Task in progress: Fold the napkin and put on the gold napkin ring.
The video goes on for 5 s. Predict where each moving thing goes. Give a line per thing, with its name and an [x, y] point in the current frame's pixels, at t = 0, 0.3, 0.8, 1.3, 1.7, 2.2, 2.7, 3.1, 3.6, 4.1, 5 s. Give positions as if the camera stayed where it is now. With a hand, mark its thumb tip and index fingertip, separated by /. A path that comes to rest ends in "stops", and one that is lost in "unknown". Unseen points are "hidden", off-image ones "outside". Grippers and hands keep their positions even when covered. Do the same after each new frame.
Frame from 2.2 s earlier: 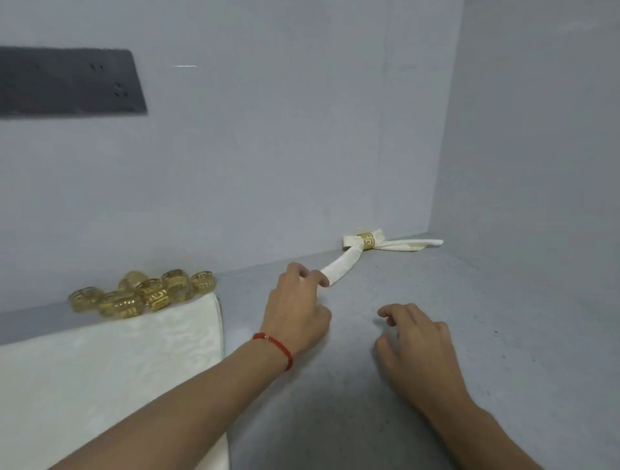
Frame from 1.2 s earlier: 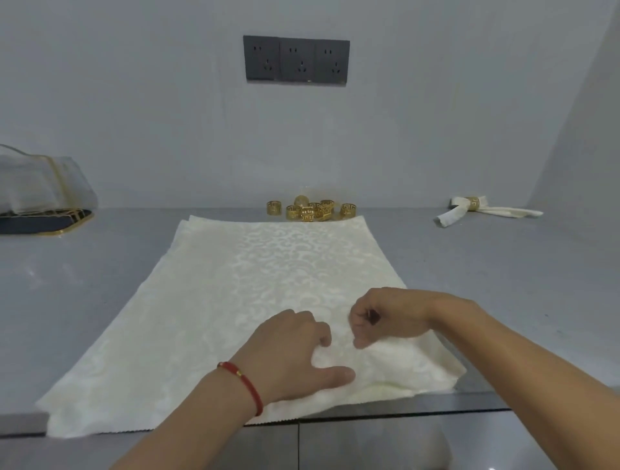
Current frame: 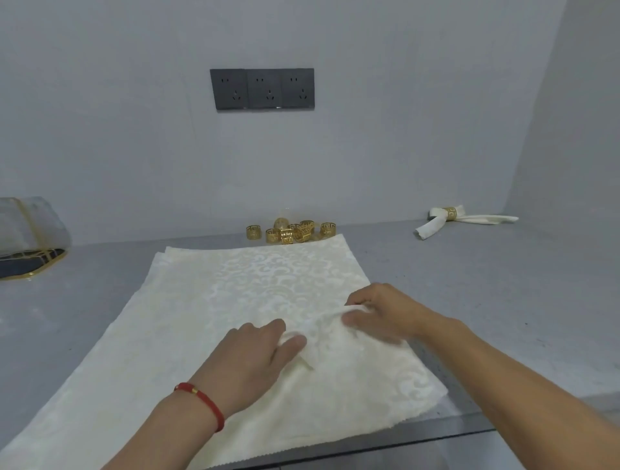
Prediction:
cream patterned cloth napkin: [262, 334] [272, 322] [281, 332] [287, 321] [287, 327] [285, 339] [296, 341] [296, 338] [290, 335] [288, 339] [293, 338]
left hand: [301, 336]/[274, 353] [265, 357]/[290, 346] [205, 373]/[210, 373] [215, 264]/[203, 286] [230, 262]/[224, 258] [267, 264]/[267, 254] [269, 266]/[270, 257] [268, 264]/[269, 258] [253, 242]/[260, 241] [253, 246]/[264, 248] [251, 251]/[260, 250]
right hand: [342, 317]/[350, 321] [363, 319]/[403, 326] [353, 387]/[337, 349] [316, 254]/[333, 277] [299, 265]/[308, 257] [272, 269]/[273, 263] [271, 240]/[275, 240] [271, 243]/[270, 243] [278, 250]/[270, 255] stops

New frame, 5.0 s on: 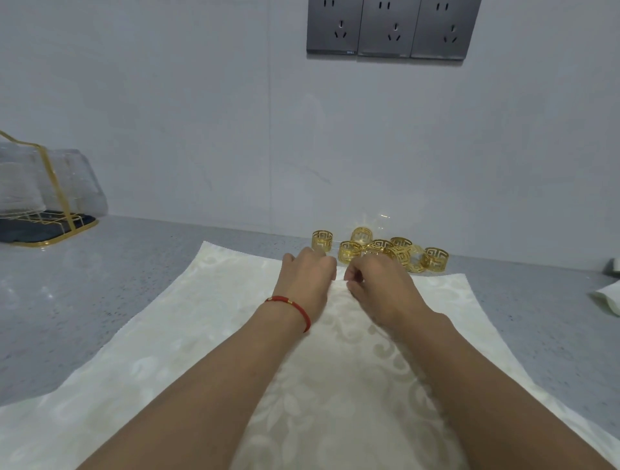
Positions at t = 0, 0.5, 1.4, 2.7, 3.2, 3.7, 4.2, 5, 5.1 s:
cream patterned cloth napkin: [339, 378] [336, 382] [343, 386] [339, 402] [338, 397] [339, 404] stops
left hand: [316, 275]/[330, 277] [322, 281]/[332, 279] [313, 289]/[328, 292] [296, 303]/[314, 307] [287, 308]/[303, 305] [287, 307]/[305, 313] [278, 314]/[299, 319] [278, 325]/[296, 331] [269, 342]/[293, 346]
right hand: [355, 280]/[349, 285] [353, 288]/[353, 289] [363, 298]/[359, 298] [389, 322]/[365, 315] [384, 317]/[379, 319] [389, 321]/[385, 325] [395, 348]/[389, 343] [404, 344]/[391, 342] [407, 358]/[391, 353]

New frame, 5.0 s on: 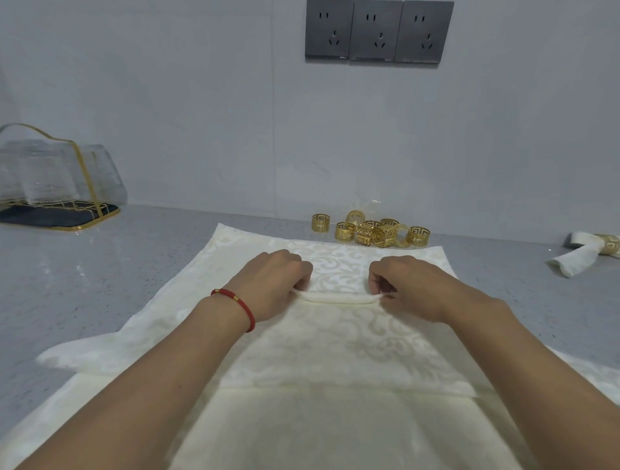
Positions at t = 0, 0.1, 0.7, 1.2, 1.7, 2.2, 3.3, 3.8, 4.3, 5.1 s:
cream patterned cloth napkin: [339, 339] [339, 340] [339, 331] [336, 333] [340, 338] [341, 333] [340, 333] [344, 343] [321, 342] [320, 344]
left hand: [287, 282]/[302, 286] [281, 296]/[300, 297] [290, 283]/[299, 285] [287, 299]/[293, 293] [273, 307]/[290, 309] [278, 303]/[290, 305] [287, 320]/[298, 312] [278, 338]/[295, 336] [296, 333]/[298, 330] [315, 338]/[317, 328]
right hand: [388, 296]/[378, 294] [390, 306]/[378, 302] [388, 300]/[384, 296] [382, 308]/[381, 304] [403, 323]/[400, 321] [408, 327]/[400, 323] [403, 330]/[395, 326] [416, 349]/[402, 342] [344, 350]/[324, 310] [348, 364]/[318, 335]

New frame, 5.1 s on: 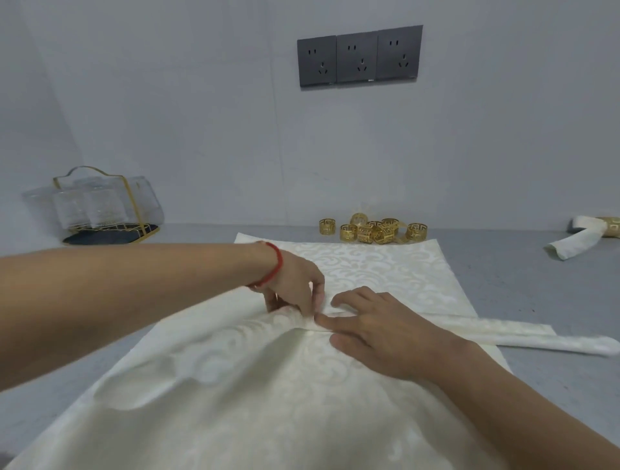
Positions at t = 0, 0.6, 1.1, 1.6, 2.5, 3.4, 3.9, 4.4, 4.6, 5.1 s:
cream patterned cloth napkin: [315, 320] [349, 323] [352, 324] [346, 334] [346, 331] [348, 318] [357, 320] [340, 292] [319, 284] [316, 281]
left hand: [309, 315]/[313, 309] [330, 318]/[319, 319] [336, 322]/[316, 320] [333, 321]/[315, 321] [345, 322]/[329, 315] [337, 320]/[339, 311] [348, 312]/[353, 301] [319, 290]/[317, 280] [297, 286]/[295, 278] [297, 280]/[295, 276]
right hand: [335, 332]/[314, 314] [377, 309]/[382, 320] [373, 314]/[375, 302] [367, 325]/[378, 322] [345, 321]/[356, 299] [351, 314]/[346, 308] [353, 315]/[353, 305] [384, 250]/[379, 256] [394, 230]/[392, 228] [380, 225]/[393, 233]

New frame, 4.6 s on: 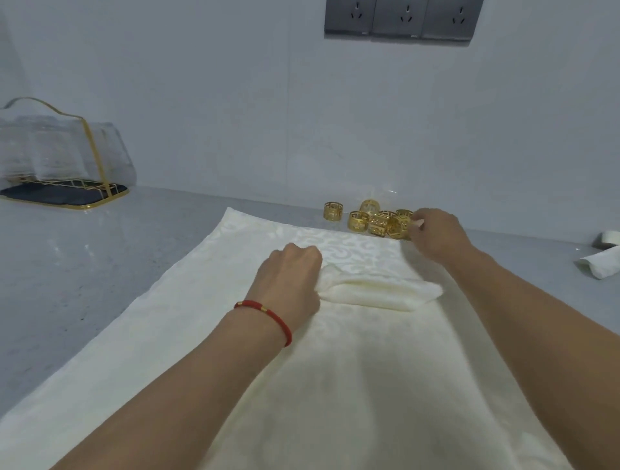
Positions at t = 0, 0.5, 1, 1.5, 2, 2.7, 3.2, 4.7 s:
cream patterned cloth napkin: [334, 286] [330, 281] [357, 266] [368, 276] [385, 291] [412, 280] [416, 283] [412, 324]
gold napkin ring: [398, 226] [407, 219] [495, 289] [460, 305] [421, 308] [442, 286] [448, 293] [435, 322]
left hand: [304, 284]/[305, 276] [303, 277]/[305, 274] [302, 295]/[308, 278] [319, 290]/[322, 278] [344, 299]/[343, 291] [364, 298]/[372, 289] [365, 289]/[378, 297] [433, 311]/[433, 306]
right hand: [415, 225]/[411, 222] [403, 218]/[419, 229] [487, 297]/[511, 297] [454, 326]/[461, 278] [416, 337]/[444, 301] [434, 300]/[462, 315] [457, 290]/[448, 280] [434, 319]/[429, 316]

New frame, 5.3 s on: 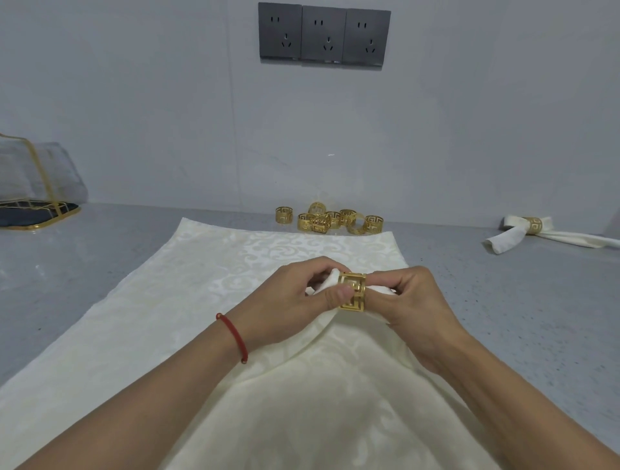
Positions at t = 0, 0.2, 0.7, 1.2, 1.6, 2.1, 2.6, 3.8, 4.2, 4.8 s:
cream patterned cloth napkin: [334, 296] [332, 297] [346, 273] [340, 272] [350, 274] [454, 251] [577, 273] [551, 235] [557, 233] [557, 233]
gold napkin ring: [352, 292] [347, 287] [332, 274] [343, 268] [355, 272] [478, 248] [608, 272] [560, 233] [572, 231] [572, 231]
left hand: [351, 285]/[354, 279] [346, 281]/[347, 272] [330, 276]/[332, 263] [325, 263]/[330, 247] [331, 284]/[342, 251] [403, 256]/[417, 235] [503, 252]/[499, 265] [518, 222]/[509, 222] [504, 216]/[507, 212] [419, 315]/[433, 305]
right hand: [343, 292]/[341, 285] [357, 288]/[349, 282] [375, 268]/[371, 259] [371, 264]/[368, 274] [375, 262]/[367, 270] [430, 245]/[428, 233] [561, 254]/[549, 267] [619, 269]/[604, 281] [612, 270]/[603, 281] [466, 360]/[472, 356]

